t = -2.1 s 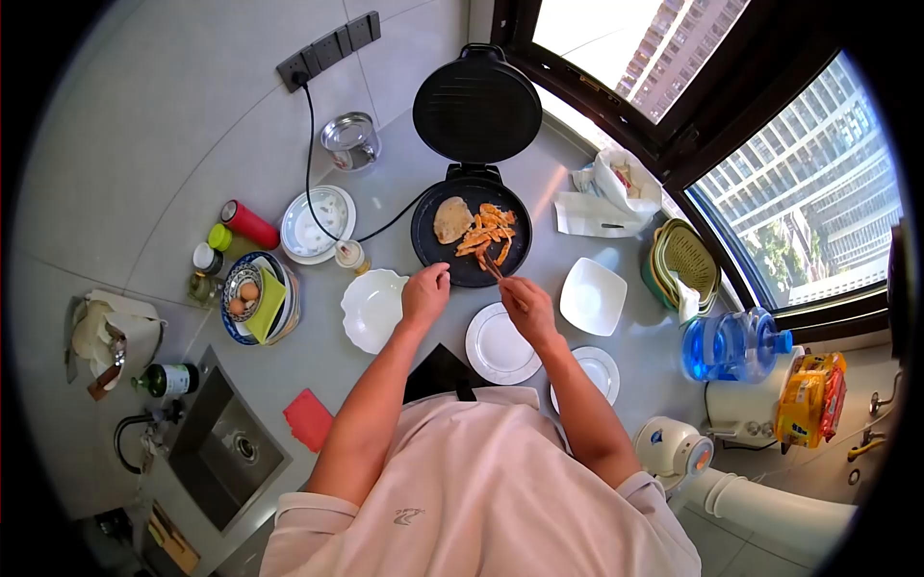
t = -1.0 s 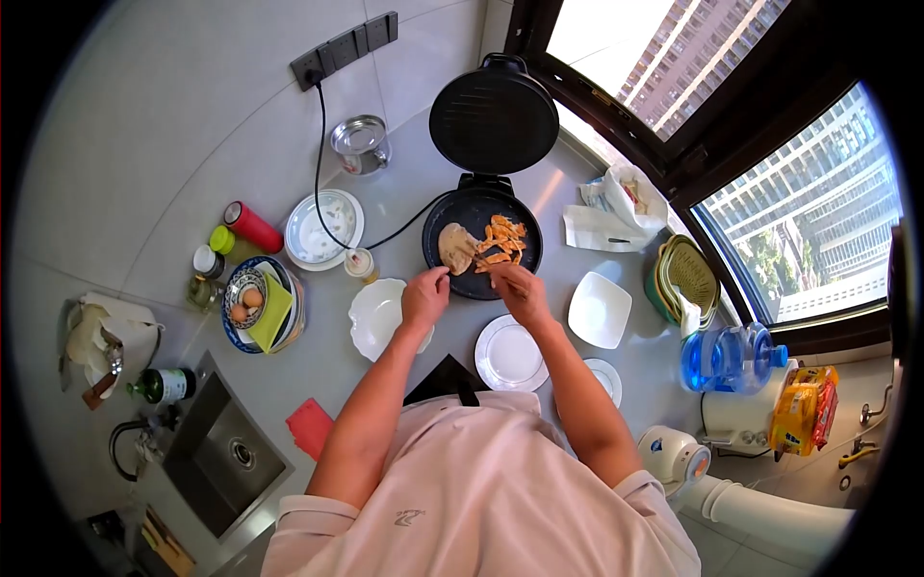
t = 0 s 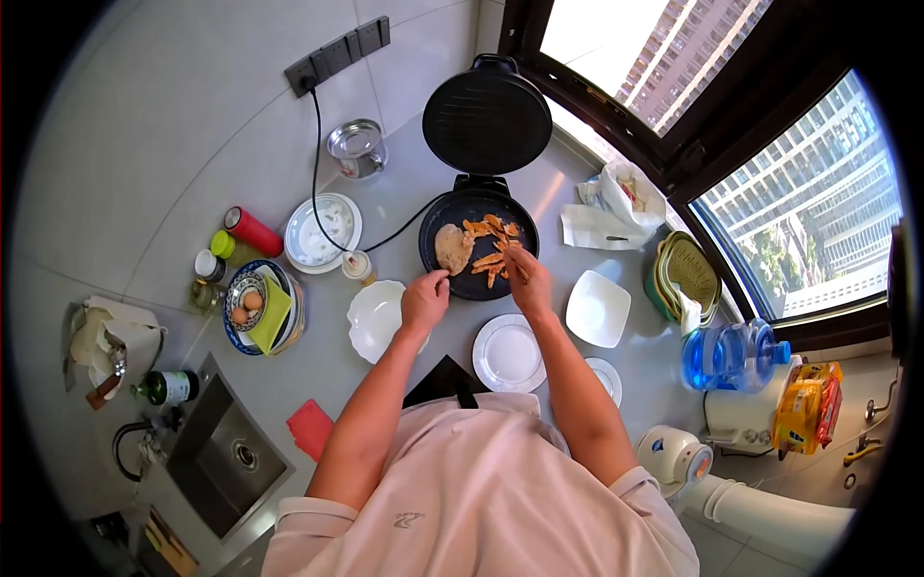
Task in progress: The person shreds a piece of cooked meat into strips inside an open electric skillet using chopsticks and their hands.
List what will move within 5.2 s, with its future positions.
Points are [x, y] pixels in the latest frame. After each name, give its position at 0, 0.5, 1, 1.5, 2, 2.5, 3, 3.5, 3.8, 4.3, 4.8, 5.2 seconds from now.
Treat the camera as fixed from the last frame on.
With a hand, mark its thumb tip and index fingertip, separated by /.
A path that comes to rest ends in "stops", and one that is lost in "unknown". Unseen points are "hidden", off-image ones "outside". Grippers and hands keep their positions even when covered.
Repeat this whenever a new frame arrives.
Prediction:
wooden chopstick: [508, 248] [509, 269] [514, 262] [521, 269] [527, 276] [526, 265] [495, 274] [482, 280] [488, 279] [499, 278] [488, 278] [499, 283]
wooden chopstick: [504, 250] [506, 270] [510, 262] [516, 270] [522, 277] [523, 267] [491, 275] [477, 282] [460, 274] [435, 273] [445, 272] [444, 274]
left hand: [446, 279]/[445, 273] [448, 282]/[448, 276] [454, 285]/[453, 277] [460, 285]/[460, 277] [465, 282]/[464, 273] [461, 284]/[460, 275] [448, 286]/[445, 278] [442, 284]/[442, 276] [461, 282]/[464, 268] [454, 264]/[453, 264] stops
right hand: [509, 257]/[510, 251] [508, 273]/[507, 267] [519, 272]/[521, 266] [522, 281]/[524, 275] [531, 290]/[533, 283] [524, 270]/[524, 261] [500, 289]/[500, 281] [484, 290]/[484, 283] [486, 286]/[489, 279] [498, 287]/[501, 278] [489, 287]/[489, 275] [501, 299]/[501, 285]

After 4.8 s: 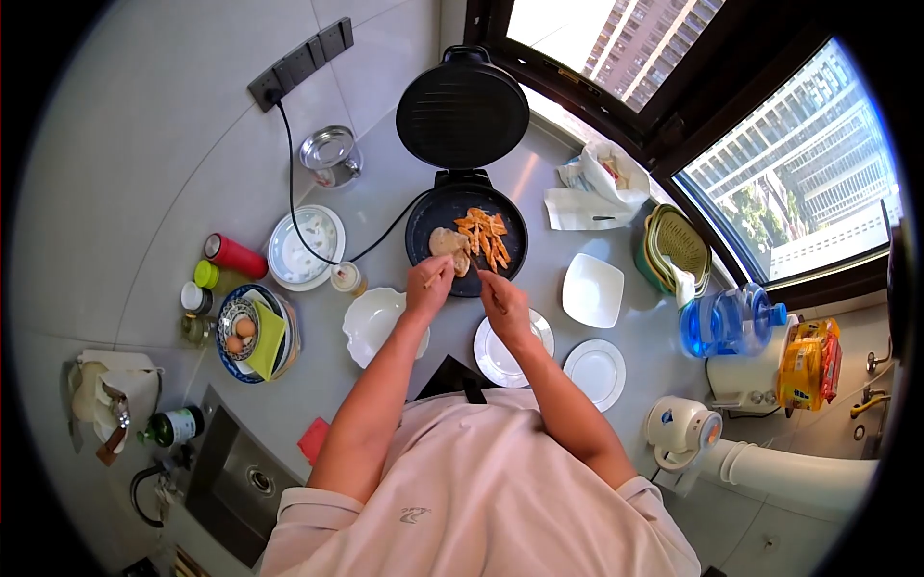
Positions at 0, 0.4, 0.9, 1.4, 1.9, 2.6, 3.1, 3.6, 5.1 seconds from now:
wooden chopstick: [482, 276] [494, 279] [481, 282] [489, 285] [472, 278] [486, 282] [474, 284] [472, 283] [471, 300]
wooden chopstick: [437, 274] [436, 276] [427, 279] [426, 282] [429, 280] [428, 286] [428, 290] [428, 290] [424, 296]
left hand: [451, 260]/[450, 256] [447, 264]/[448, 257] [441, 266]/[441, 260] [440, 269]/[440, 263] [441, 266]/[440, 261] [442, 269]/[441, 263] [442, 275]/[440, 268] [441, 276]/[441, 269] [436, 283]/[435, 276]
right hand: [484, 284]/[483, 272] [498, 294]/[496, 280] [488, 294]/[486, 283] [497, 301]/[493, 289] [478, 291]/[475, 281] [494, 307]/[490, 294] [483, 307]/[478, 295] [479, 305]/[474, 293] [481, 327]/[475, 318]

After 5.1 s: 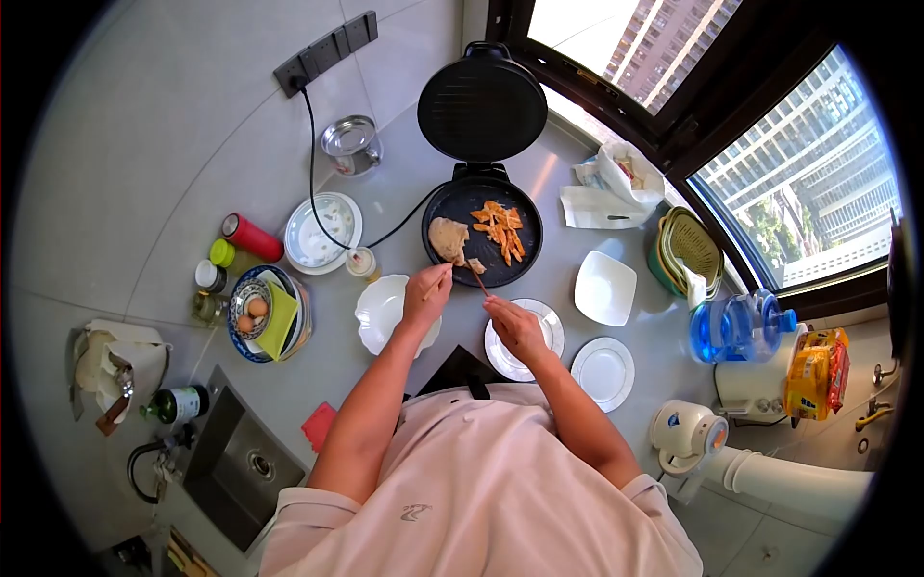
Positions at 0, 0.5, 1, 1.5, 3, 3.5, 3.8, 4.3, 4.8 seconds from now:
wooden chopstick: [484, 288] [493, 282] [489, 277] [508, 283] [512, 285] [520, 286] [528, 285] [481, 266] [490, 256]
wooden chopstick: [437, 283] [439, 278] [444, 281] [447, 280] [450, 284] [451, 281] [450, 280] [471, 261] [459, 265]
left hand: [450, 270]/[450, 264] [453, 267]/[453, 260] [458, 270]/[457, 262] [457, 269]/[457, 262] [461, 275]/[461, 268] [462, 270]/[461, 264] [461, 270]/[461, 263] [473, 274]/[474, 265] [466, 268]/[469, 257]
right hand: [493, 316]/[487, 306] [503, 307]/[498, 297] [499, 303]/[494, 292] [517, 315]/[513, 305] [523, 317]/[518, 309] [528, 302]/[525, 293] [534, 299]/[534, 290] [477, 298]/[473, 281] [498, 252]/[506, 251]

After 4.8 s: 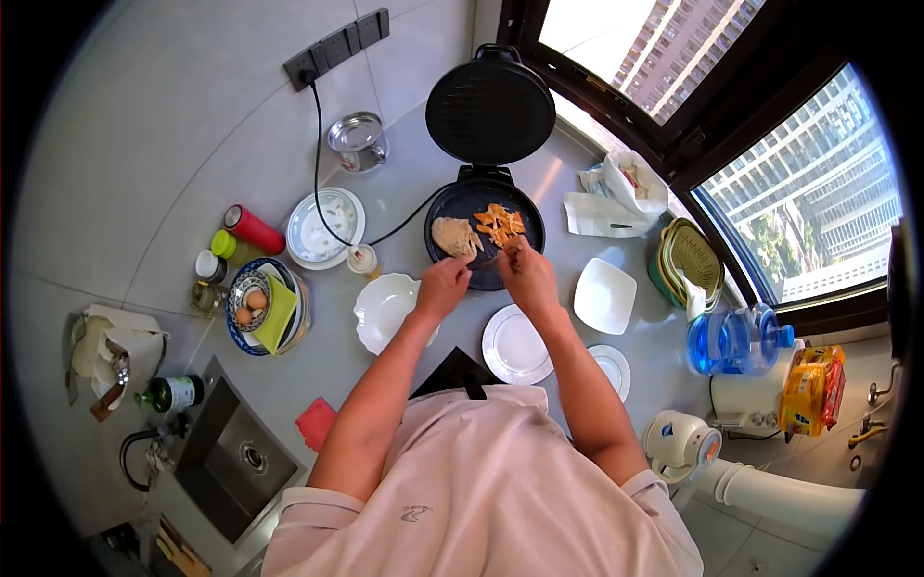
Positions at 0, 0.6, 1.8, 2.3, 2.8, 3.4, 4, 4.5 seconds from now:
large piece of cooked meat: [455, 235] [454, 235] [460, 238] [468, 245] stops
wooden chopstick: [461, 267] [431, 247] [443, 257] [443, 267] [445, 264] [444, 263] [443, 267] [436, 269]
left hand: [467, 270]/[471, 259] [445, 242]/[443, 240] [456, 247]/[454, 244] [458, 257]/[457, 251] [456, 256]/[455, 251] [456, 255]/[454, 251] [454, 260]/[453, 254] [449, 259]/[447, 254]
right hand: [500, 256]/[509, 255] [489, 266]/[490, 258] [505, 278]/[502, 267] [501, 282]/[498, 272] [502, 296]/[498, 284] [509, 303]/[505, 292] [502, 295]/[498, 283] [504, 288]/[502, 277]

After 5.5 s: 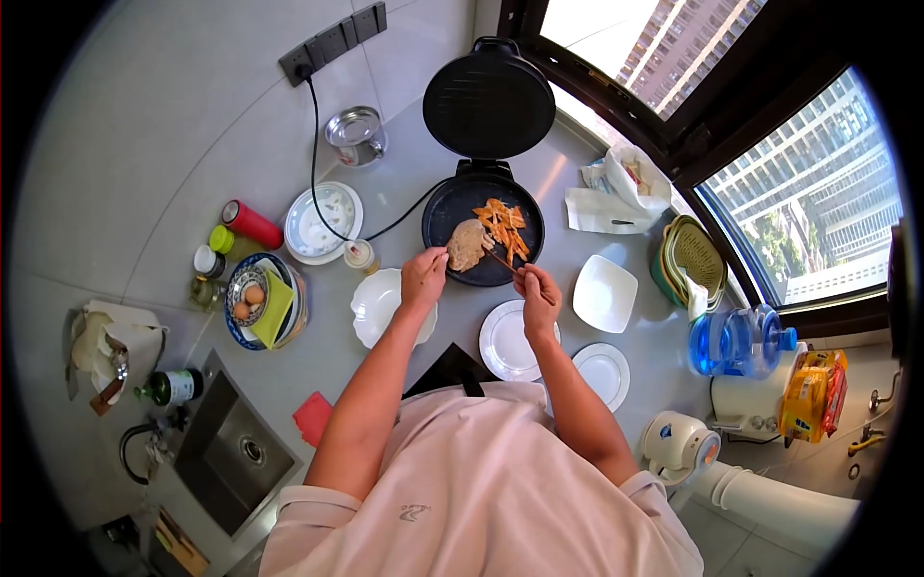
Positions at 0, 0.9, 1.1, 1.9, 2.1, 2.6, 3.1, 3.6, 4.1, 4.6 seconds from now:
wooden chopstick: [508, 267] [491, 266] [493, 274] [500, 269] [505, 258] [501, 266] [502, 266] [510, 270] [489, 273] [487, 269]
wooden chopstick: [435, 264] [424, 252] [432, 258] [442, 251] [448, 254] [455, 260] [450, 261] stops
left hand: [447, 255]/[445, 249] [436, 247]/[434, 244] [448, 247]/[445, 242] [452, 247]/[450, 241] [458, 252]/[456, 250] [467, 248]/[466, 242] [463, 251]/[460, 249] stops
right hand: [530, 271]/[525, 264] [499, 276]/[498, 268] [498, 278]/[496, 269] [504, 278]/[503, 269] [505, 265]/[505, 257] [499, 275]/[500, 265] [508, 282]/[506, 272] [515, 282]/[514, 271] [495, 295]/[493, 282] [491, 290]/[489, 279]

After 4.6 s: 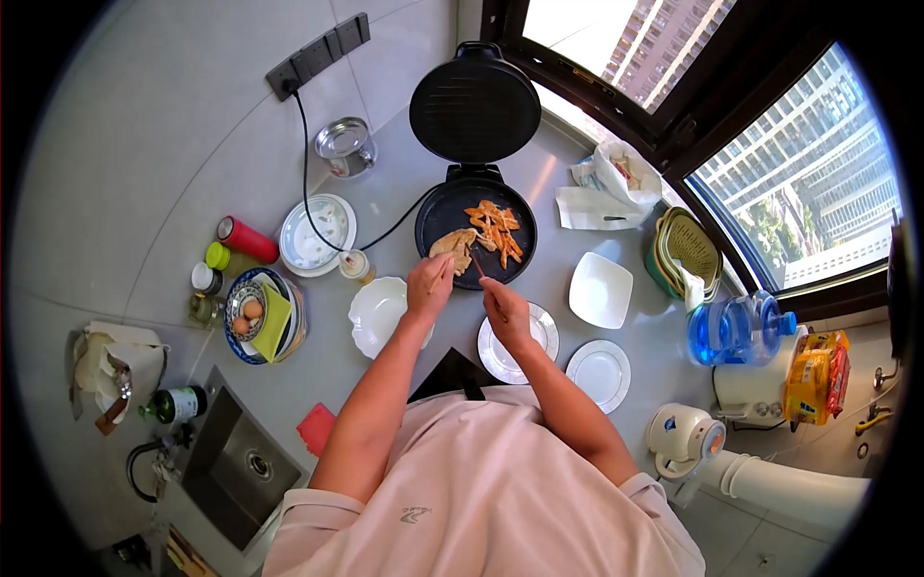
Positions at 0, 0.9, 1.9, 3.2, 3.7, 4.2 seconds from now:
wooden chopstick: [440, 273] [432, 271] [436, 252] [445, 275] [453, 279] [460, 269]
right hand: [486, 293]/[483, 282] [506, 288]/[501, 277] [487, 280]/[482, 269] [493, 290]/[490, 280] [496, 298]/[492, 288] [502, 297]/[493, 287]

